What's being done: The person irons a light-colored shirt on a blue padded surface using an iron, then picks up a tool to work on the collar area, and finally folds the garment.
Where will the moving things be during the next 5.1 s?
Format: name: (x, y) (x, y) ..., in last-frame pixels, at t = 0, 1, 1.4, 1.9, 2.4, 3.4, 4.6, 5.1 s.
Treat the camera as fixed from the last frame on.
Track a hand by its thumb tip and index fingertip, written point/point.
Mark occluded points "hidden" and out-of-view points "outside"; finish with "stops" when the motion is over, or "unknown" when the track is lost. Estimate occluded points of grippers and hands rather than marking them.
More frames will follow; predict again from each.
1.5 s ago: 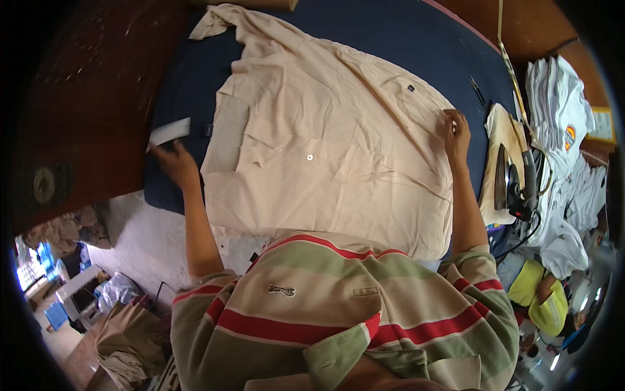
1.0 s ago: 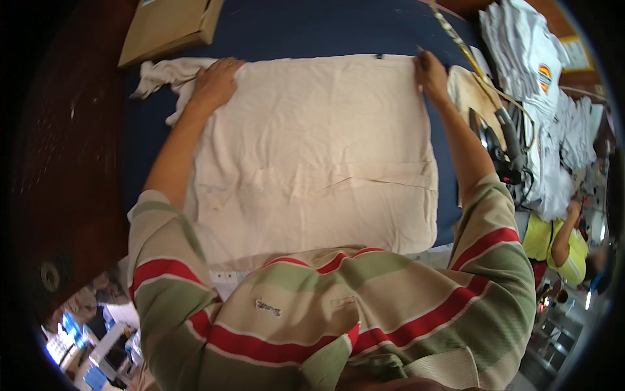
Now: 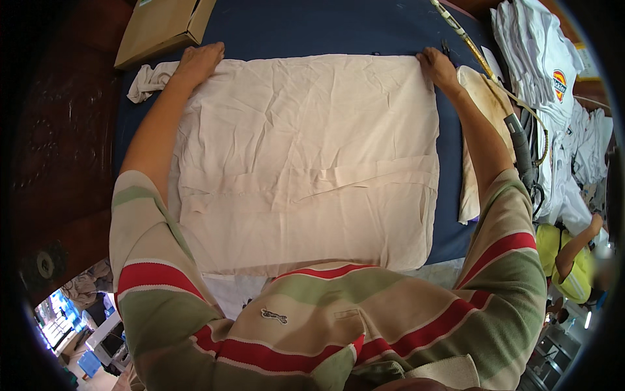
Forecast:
black and steel steam iron: (520, 156) (520, 156) (520, 156) (491, 141) (469, 145) (234, 82) (428, 67) (376, 40)
left hand: (222, 56)/(217, 53) (160, 112)/(155, 115) (241, 91)/(237, 70) (283, 104)/(284, 79) (315, 63)/(312, 39) (221, 49)/(226, 36) (264, 71)/(253, 50) (262, 71)/(251, 51)
right hand: (421, 52)/(425, 51) (392, 87)/(397, 64) (399, 75)/(407, 53) (494, 118)/(509, 97) (486, 138)/(497, 121) (246, 63)/(270, 46) (434, 43)/(449, 51) (377, 32)/(390, 20)

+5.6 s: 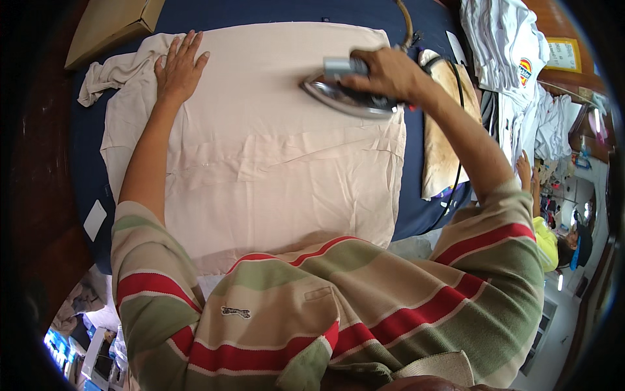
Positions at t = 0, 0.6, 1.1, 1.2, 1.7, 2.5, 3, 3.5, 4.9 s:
cream button-up shirt: (264, 142) (264, 142) (264, 142) (264, 142) (249, 143) (204, 163) (203, 167) (209, 166) (214, 160)
black and steel steam iron: (353, 93) (380, 109) (257, 58) (235, 57) (197, 78) (177, 103) (130, 99) (125, 137) (135, 106)
left hand: (204, 55)/(198, 33) (203, 54)/(197, 32) (174, 64)/(172, 37) (122, 94)/(108, 82) (134, 88)/(128, 88) (125, 102)/(114, 101) (114, 134)/(108, 131) (127, 216)/(124, 220) (123, 227)/(117, 224)
right hand: (342, 81)/(358, 64) (383, 109)/(393, 90) (225, 36)/(240, 19) (199, 41)/(211, 21) (166, 67)/(176, 47) (147, 94)/(163, 72) (93, 102)/(107, 78) (91, 153)/(100, 116) (97, 118)/(108, 85)

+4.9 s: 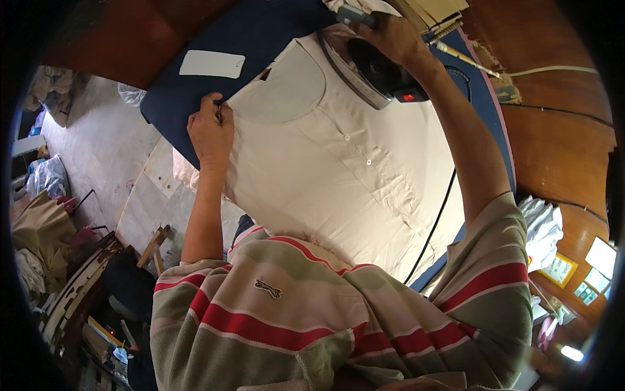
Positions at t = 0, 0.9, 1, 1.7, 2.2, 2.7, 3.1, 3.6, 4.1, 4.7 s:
black and steel steam iron: (369, 66) (398, 143) (391, 132) (435, 206) (460, 232) (416, 163) (442, 131) (435, 115) (356, 69) (336, 74)
left hand: (222, 107)/(219, 98) (222, 104)/(214, 95) (224, 101)/(214, 92) (332, 94)/(337, 72) (328, 91)/(334, 68) (333, 106)/(335, 80) (388, 80)/(400, 61) (406, 53)/(415, 49) (249, 105)/(247, 89) (229, 109)/(222, 113)
right hand: (347, 29)/(367, 23) (384, 123)/(392, 104) (376, 111)/(385, 93) (430, 202)/(437, 187) (465, 228)/(470, 219) (423, 137)/(433, 133) (452, 97)/(458, 101) (441, 89)/(449, 88) (339, 35)/(356, 30) (310, 40)/(334, 29)

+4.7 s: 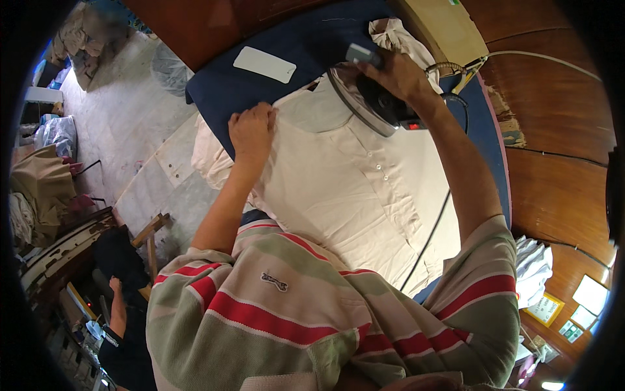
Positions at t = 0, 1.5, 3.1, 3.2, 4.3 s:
cream button-up shirt: (376, 181) (348, 192) (364, 175) (364, 175) (373, 176)
black and steel steam iron: (373, 98) (288, 148) (378, 209) (391, 207) (401, 101)
left hand: (272, 107)/(263, 109) (234, 149)/(239, 155) (318, 80)/(317, 62) (330, 74)/(328, 58) (349, 57)/(352, 47)
right hand: (358, 63)/(377, 58) (257, 126)/(282, 105) (392, 197)/(405, 179) (399, 195)/(412, 178) (403, 76)/(410, 64)

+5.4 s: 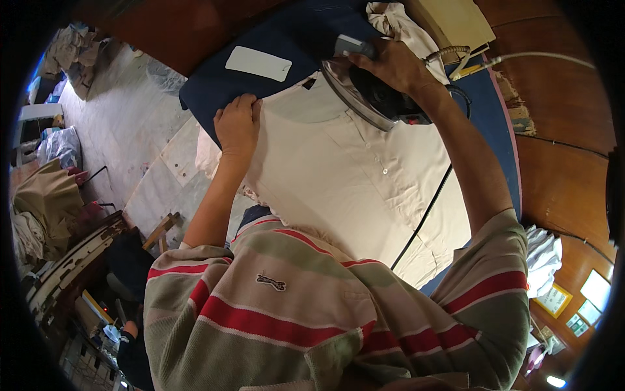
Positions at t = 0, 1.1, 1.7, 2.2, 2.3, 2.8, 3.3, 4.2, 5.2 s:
black and steel steam iron: (371, 93) (411, 203) (420, 187) (371, 119) (360, 113) (356, 104) (406, 210) (419, 188) (442, 226)
left hand: (258, 101)/(251, 102) (352, 119)/(363, 97) (344, 111)/(356, 88) (383, 203)/(398, 183) (388, 205)/(402, 183) (379, 212)/(397, 202) (348, 116)/(361, 96) (358, 159)/(376, 140) (328, 117)/(351, 100)
right hand: (351, 57)/(368, 41) (421, 190)/(432, 179) (426, 173)/(436, 159) (364, 110)/(358, 82) (349, 107)/(339, 80) (346, 95)/(348, 70) (418, 186)/(429, 180) (427, 171)/(437, 157) (453, 216)/(462, 202)

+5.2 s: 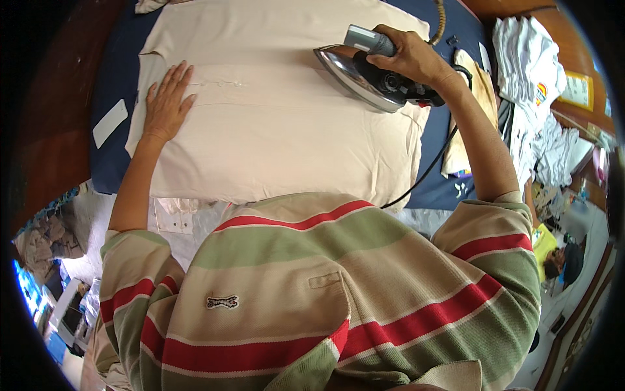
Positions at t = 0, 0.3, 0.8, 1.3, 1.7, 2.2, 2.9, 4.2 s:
cream button-up shirt: (278, 98) (278, 98) (278, 98) (278, 98) (278, 98) (278, 98) (278, 98) (282, 81)
black and steel steam iron: (371, 78) (411, 93) (443, 89) (408, 118) (388, 118) (339, 119) (484, 103) (493, 120)
left hand: (189, 95)/(190, 66) (236, 98)/(246, 66) (370, 104)/(372, 102) (311, 98)/(312, 85) (206, 76)/(191, 55) (204, 76)/(189, 55) (370, 140)/(376, 116) (217, 79)/(213, 80)
right hand: (369, 58)/(371, 38) (410, 72)/(413, 53) (431, 60)/(434, 40) (396, 102)/(392, 81) (379, 109)/(378, 89) (310, 108)/(308, 88) (492, 81)/(504, 75) (320, 40)/(314, 37)

